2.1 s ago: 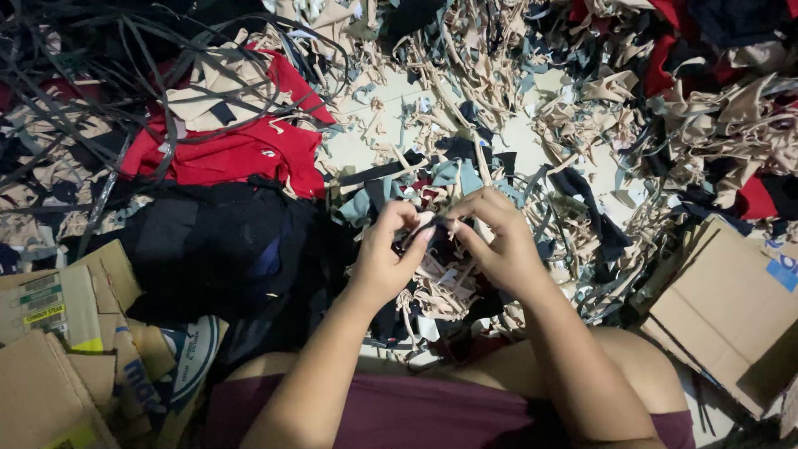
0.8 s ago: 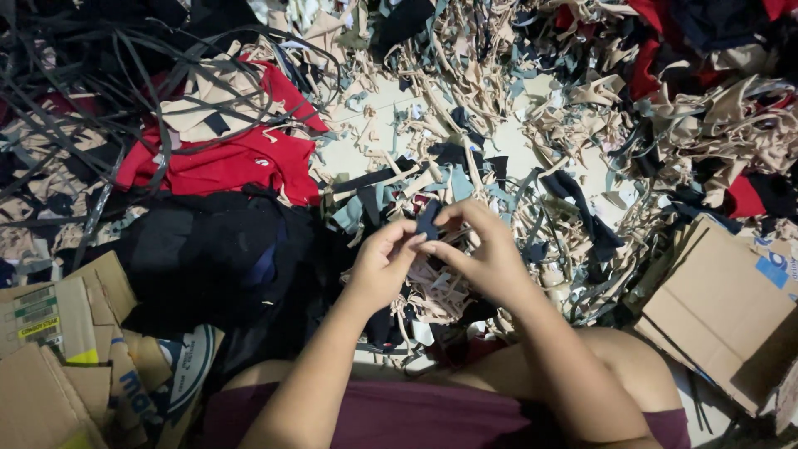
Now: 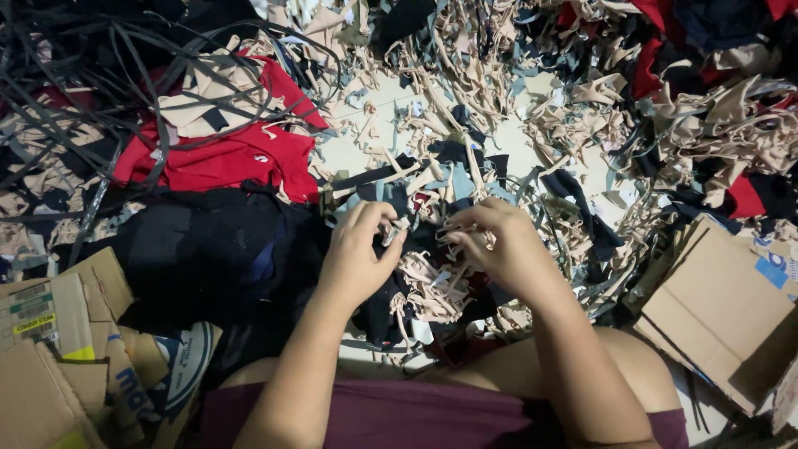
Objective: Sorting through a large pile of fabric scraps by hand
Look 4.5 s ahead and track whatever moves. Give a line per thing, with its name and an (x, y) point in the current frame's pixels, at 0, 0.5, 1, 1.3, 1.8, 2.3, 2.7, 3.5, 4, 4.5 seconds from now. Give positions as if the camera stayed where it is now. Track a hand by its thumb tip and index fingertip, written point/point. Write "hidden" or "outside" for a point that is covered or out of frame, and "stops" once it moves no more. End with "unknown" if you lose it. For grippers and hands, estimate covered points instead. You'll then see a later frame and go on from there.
left hand: (402, 236)/(393, 216) (402, 232)/(413, 202) (415, 233)/(420, 189) (411, 228)/(410, 184) (391, 212)/(376, 166) (329, 188)/(308, 151) (350, 204)/(305, 175) (284, 257)/(257, 221) (239, 242)/(225, 221) (203, 236)/(209, 238)
right hand: (451, 238)/(453, 229) (438, 227)/(430, 210) (424, 228)/(422, 190) (441, 225)/(431, 184) (432, 243)/(446, 175) (381, 324)/(373, 249) (371, 356)/(348, 288) (500, 291)/(512, 235) (505, 292)/(518, 243) (490, 312)/(498, 262)

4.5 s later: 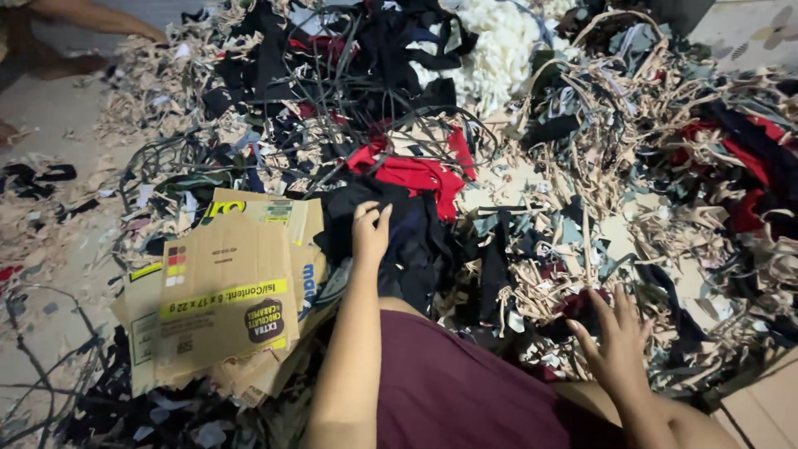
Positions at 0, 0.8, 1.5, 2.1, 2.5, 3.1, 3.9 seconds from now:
black fabric piece, rectangular: (393, 224) (396, 237) (403, 224) (421, 189) (420, 201) (469, 194) (547, 273)
left hand: (388, 208)/(386, 213) (392, 214)/(375, 220) (392, 206)/(386, 206) (408, 141)/(407, 138) (396, 154)/(396, 165) (458, 187)/(460, 168) (518, 259)/(532, 251)
right hand: (573, 326)/(588, 290) (554, 327)/(569, 291) (474, 314)/(481, 279) (497, 313)/(499, 282) (516, 289)/(518, 262) (516, 268)/(530, 229) (567, 255)/(568, 248)

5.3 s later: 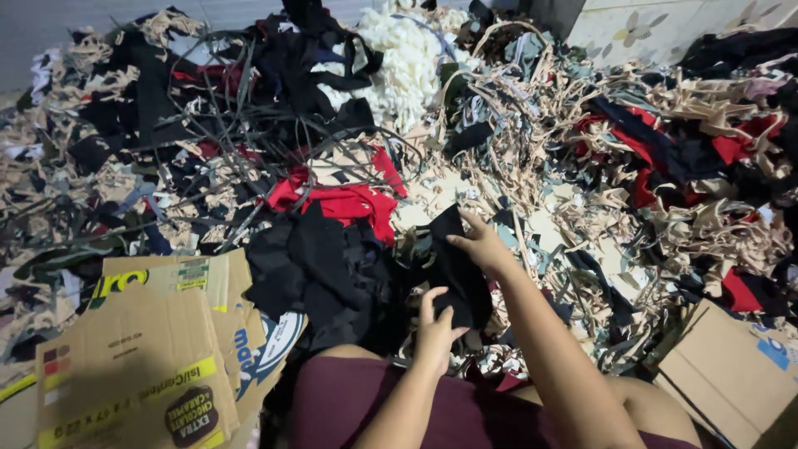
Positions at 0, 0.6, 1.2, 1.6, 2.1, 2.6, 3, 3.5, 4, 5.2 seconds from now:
black fabric piece, rectangular: (459, 272) (448, 283) (444, 273) (434, 266) (460, 275) (483, 316) (491, 346) (477, 294) (450, 278) (441, 255)
left hand: (451, 310)/(447, 291) (453, 304)/(445, 286) (446, 301)/(442, 285) (448, 307)/(448, 294) (455, 286)/(421, 272) (467, 289)/(472, 283) (480, 311)/(469, 309) (468, 311)/(466, 305) (445, 316)/(429, 279) (475, 279)/(479, 246)
right hand: (448, 239)/(455, 211) (449, 270)/(439, 244) (442, 282)/(445, 279) (432, 272)/(444, 265) (486, 243)/(489, 244) (531, 249)/(525, 219) (491, 327)/(492, 313) (474, 234)/(474, 224) (434, 218)/(433, 211) (478, 280)/(491, 250)

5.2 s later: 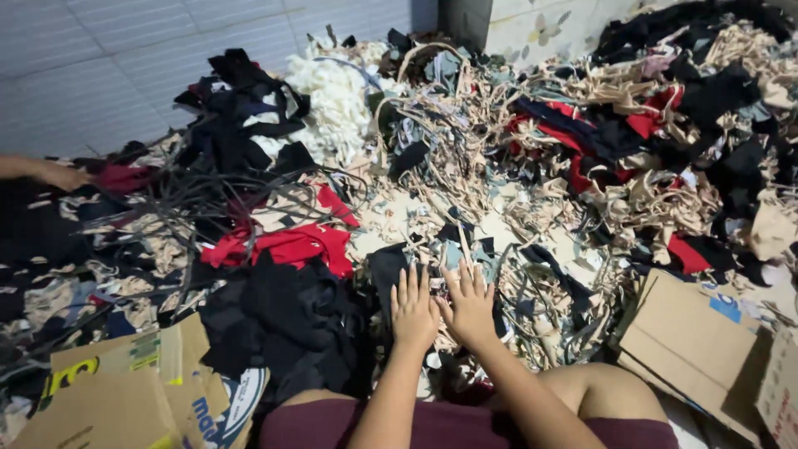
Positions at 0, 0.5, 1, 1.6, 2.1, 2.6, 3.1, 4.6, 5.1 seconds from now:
black fabric piece, rectangular: (389, 284) (401, 337) stops
black fabric piece, wide: hidden hidden hidden hidden hidden hidden (268, 303) (375, 285) (396, 300)
left hand: (431, 300)/(427, 267) (427, 300)/(422, 268) (428, 290)/(415, 261) (423, 289)/(411, 262) (424, 288)/(411, 260) (310, 297)/(273, 288) (259, 291)/(255, 291) (336, 293)/(336, 254) (374, 291)/(347, 253)
right hand: (433, 300)/(441, 268) (433, 297)/(440, 264) (435, 283)/(433, 259) (424, 286)/(425, 259) (423, 286)/(424, 258) (428, 285)/(436, 255) (415, 293)/(423, 264) (402, 337)/(396, 321) (425, 352)/(438, 340)

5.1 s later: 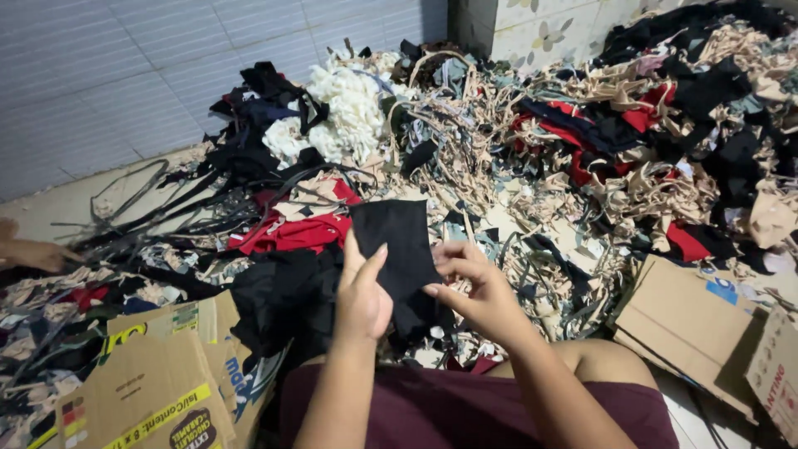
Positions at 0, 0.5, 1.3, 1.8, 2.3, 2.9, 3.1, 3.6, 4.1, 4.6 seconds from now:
black fabric piece, wide: (399, 256) (439, 303) (423, 249) (427, 238) (436, 238) stops
black fabric piece, long tapered: hidden hidden hidden hidden hidden hidden hidden (297, 274) (299, 206) (410, 268)
left hand: (381, 250)/(359, 221) (427, 277)/(423, 276) (385, 253)/(373, 248) (393, 252)/(375, 239) (431, 266)/(419, 240) (413, 254)/(398, 228) (357, 255)/(332, 238) (299, 269)/(288, 269) (275, 180)/(287, 165) (414, 220)/(444, 197)
right hand: (421, 292)/(432, 283) (432, 267)/(437, 257) (456, 244)/(458, 225) (467, 226)/(476, 210) (433, 261)/(441, 234) (426, 259)/(434, 229) (419, 267)/(430, 235) (407, 266)/(419, 233) (388, 255)/(393, 216) (431, 285)/(426, 266)

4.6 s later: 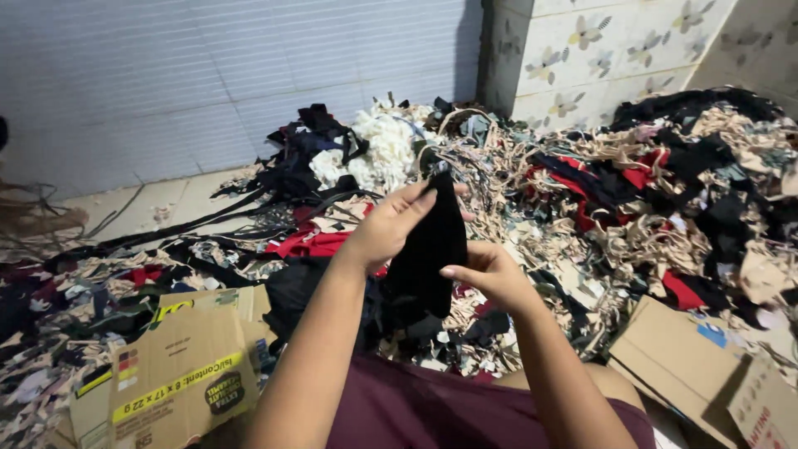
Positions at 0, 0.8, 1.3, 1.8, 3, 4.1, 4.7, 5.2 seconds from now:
black fabric piece, long tapered: (431, 249) (417, 243) (451, 310) (479, 286) (478, 298) (481, 272) (456, 297) (454, 288)
left hand: (441, 200)/(463, 188) (386, 158)/(397, 157) (430, 219)/(426, 213) (462, 254)/(461, 248) (448, 317)/(450, 313) (467, 229)/(465, 225) (413, 297)/(402, 294) (414, 300)/(402, 297)
right hand: (444, 276)/(442, 260) (473, 325)/(474, 329) (460, 315)/(456, 302) (477, 251)/(482, 241) (513, 249)/(517, 245) (479, 303)/(475, 290) (493, 284)/(500, 282) (491, 289)/(500, 275)

